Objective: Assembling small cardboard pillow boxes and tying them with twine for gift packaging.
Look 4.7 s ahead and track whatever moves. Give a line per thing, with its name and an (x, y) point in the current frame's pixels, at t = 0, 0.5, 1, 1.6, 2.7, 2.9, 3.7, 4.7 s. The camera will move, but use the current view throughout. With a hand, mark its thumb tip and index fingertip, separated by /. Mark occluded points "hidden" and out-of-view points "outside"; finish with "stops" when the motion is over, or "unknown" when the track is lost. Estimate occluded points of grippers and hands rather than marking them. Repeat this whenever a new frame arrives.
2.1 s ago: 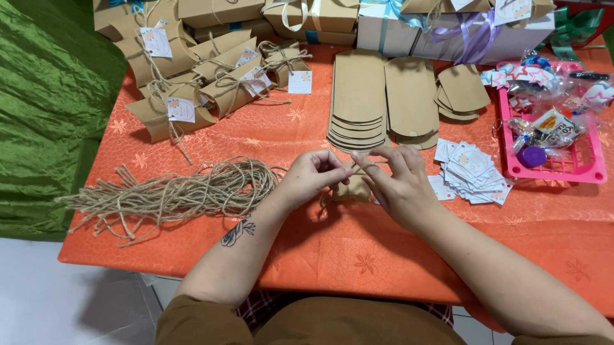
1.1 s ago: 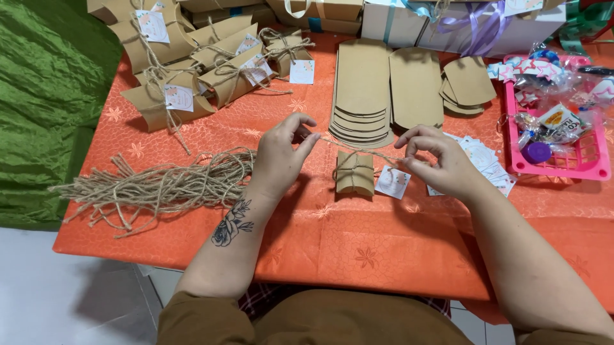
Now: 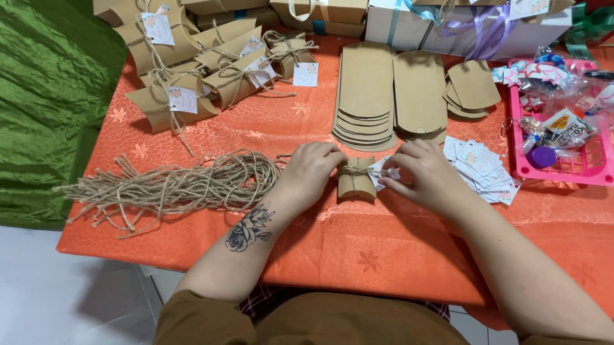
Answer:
small kraft pillow box: (357, 179) (359, 178) (362, 178) (364, 174) (364, 173) (367, 177) (363, 193) (368, 192)
piece of jute twine: (356, 171) (359, 170) (362, 171) (362, 169) (367, 165) (370, 167) (365, 175) (369, 174)
left hand: (336, 168)/(341, 163) (340, 168)/(345, 161) (346, 170)/(346, 165) (342, 169)/(339, 167) (343, 169)/(356, 165) (352, 174)/(363, 167) (372, 167)/(368, 151) (370, 184)/(367, 176)
right hand: (385, 180)/(388, 170) (389, 172)/(391, 171) (392, 171)/(393, 172) (398, 171)/(400, 172) (400, 165)/(395, 178) (392, 160)/(386, 164) (369, 172)/(367, 179) (374, 168)/(370, 164)

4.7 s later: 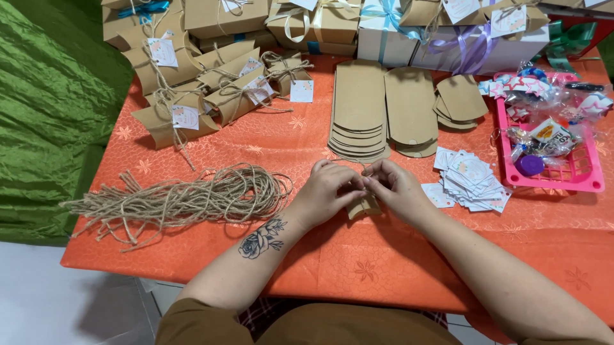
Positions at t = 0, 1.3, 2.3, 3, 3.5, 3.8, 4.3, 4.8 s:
small kraft pillow box: (363, 203) (358, 191) (362, 199) (360, 199) (354, 196) (355, 195) (362, 176) (363, 162)
piece of jute twine: (364, 186) (360, 186) (366, 194) (360, 195) (354, 192) (354, 191) (362, 178) (363, 161)
white gift tag: hidden (372, 165) (379, 172) (381, 183) (383, 191) (379, 195) (377, 199) (369, 191)
left hand: (364, 195)/(361, 188) (354, 186)/(359, 183) (356, 194)/(362, 189) (346, 182)/(352, 177) (340, 181)/(335, 162) (349, 210)/(328, 210) (342, 176)/(341, 166) (330, 145)/(333, 154)
right hand: (368, 180)/(365, 176) (366, 191)/(369, 188) (376, 205)/(384, 204) (381, 217)/(389, 216) (374, 192)/(385, 190) (376, 178)/(371, 166) (382, 176)/(379, 162) (386, 166)/(385, 145)

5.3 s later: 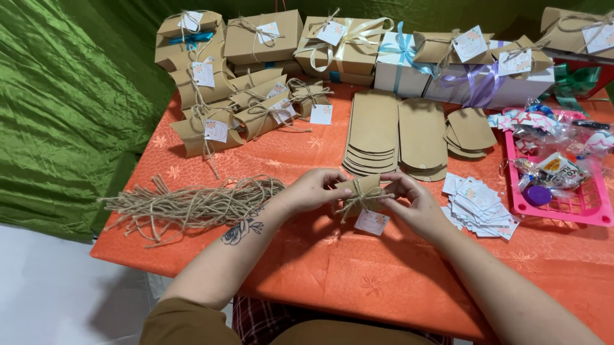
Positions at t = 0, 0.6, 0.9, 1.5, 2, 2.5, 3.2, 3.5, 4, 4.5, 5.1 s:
small kraft pillow box: (365, 195) (307, 91) (305, 85) (307, 75) (305, 78) stops
piece of jute twine: (363, 197) (310, 94) (308, 88) (308, 78) stops
white gift tag: (371, 222) (320, 112) (315, 106) (310, 98) stops
medium kraft pillow box: (422, 133) (422, 133) (422, 133) (422, 133) (422, 133) (422, 133) (423, 133) (422, 136) (366, 146) (329, 171) (332, 175)
left hand: (352, 196)/(355, 188) (300, 92)/(298, 86) (296, 84)/(295, 79) (294, 76)/(293, 71) (293, 77)/(292, 71) (294, 67)/(294, 63) (383, 181)/(388, 175) (376, 184)/(384, 178) (344, 171)/(378, 148) (365, 180)/(336, 141) (337, 178)/(347, 151)
right hand: (382, 199)/(379, 176) (374, 211)/(369, 194) (374, 212)/(369, 196) (372, 212)/(367, 198) (373, 210)/(367, 198) (374, 210)/(367, 198) (422, 184)/(417, 147) (427, 173)/(417, 151) (405, 183)/(382, 171) (380, 191)/(375, 173) (373, 206)/(370, 205)

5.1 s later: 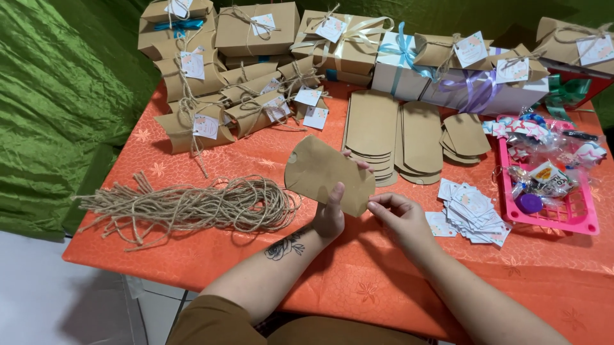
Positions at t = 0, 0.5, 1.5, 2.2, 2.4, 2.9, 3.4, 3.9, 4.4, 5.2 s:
medium kraft pillow box: (330, 175) (335, 172) (402, 203) (363, 189) (364, 187) (380, 194) (380, 198) (384, 201) (381, 193) (386, 203)
left hand: (337, 180)/(347, 152) (325, 176)/(357, 159) (362, 177)/(394, 196) (357, 192)/(376, 186) (347, 193)/(375, 180) (368, 204)/(389, 186) (366, 210)/(394, 185) (371, 205)/(398, 197) (387, 214)/(384, 178) (385, 228)/(392, 184)
right hand: (370, 209)/(367, 207) (373, 204)/(368, 208) (435, 185)/(401, 163) (394, 197)/(397, 163) (362, 224)/(394, 189) (363, 221)/(394, 193) (366, 222)/(381, 199) (398, 212)/(403, 184) (392, 219)/(392, 199) (408, 206)/(412, 193)

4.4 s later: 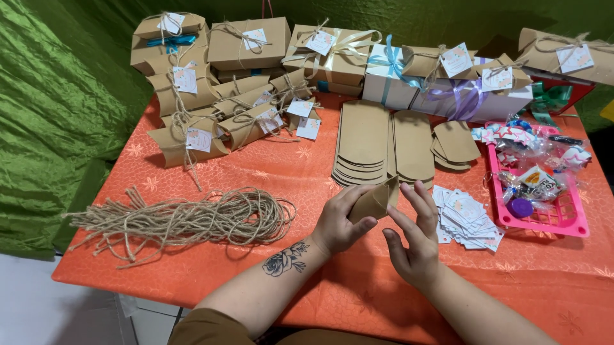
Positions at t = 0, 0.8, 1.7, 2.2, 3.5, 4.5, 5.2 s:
medium kraft pillow box: (374, 202) (380, 211) (377, 197) (379, 207) (384, 211) (385, 205) (366, 170)
left hand: (381, 222)/(378, 186) (380, 237)/(385, 193) (386, 221)/(369, 174) (360, 183)/(395, 205) (389, 237)/(383, 188) (386, 230)/(381, 181) (372, 195)/(332, 155)
right hand: (386, 228)/(386, 208) (401, 213)/(405, 200) (423, 210)/(406, 188) (417, 185)/(413, 179) (410, 189)/(404, 184) (406, 190)/(395, 179) (407, 185)/(408, 179)

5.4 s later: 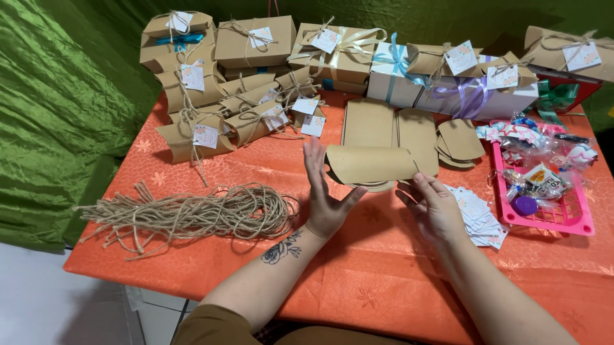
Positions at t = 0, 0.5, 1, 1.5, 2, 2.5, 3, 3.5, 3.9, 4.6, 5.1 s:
medium kraft pillow box: (371, 165) (351, 180) (373, 188) (372, 188) (372, 188) (372, 191) (369, 189) (369, 186) (374, 201) (367, 197) (375, 206)
white printed keychain: (544, 182) (544, 182) (544, 182) (544, 182) (548, 157) (436, 161) (384, 163) hidden hidden hidden hidden
left hand: (369, 186)/(305, 143) (360, 188)/(334, 150) (385, 214)/(365, 160) (382, 215)/(365, 164) (382, 215)/(366, 164) (386, 217)/(364, 166) (386, 217)/(360, 165) (385, 207)/(351, 161) (364, 190)/(354, 164) (351, 187)/(371, 168) (343, 187)/(379, 179)
right hand: (417, 176)/(413, 175) (370, 219)/(369, 223) (413, 190)/(413, 188) (549, 150)/(554, 150) (544, 160)/(561, 155) (453, 149)/(467, 130) (391, 168)/(402, 148) (378, 195)/(398, 171) (394, 195)/(410, 182) (372, 205)/(397, 168) (408, 201)/(383, 177)

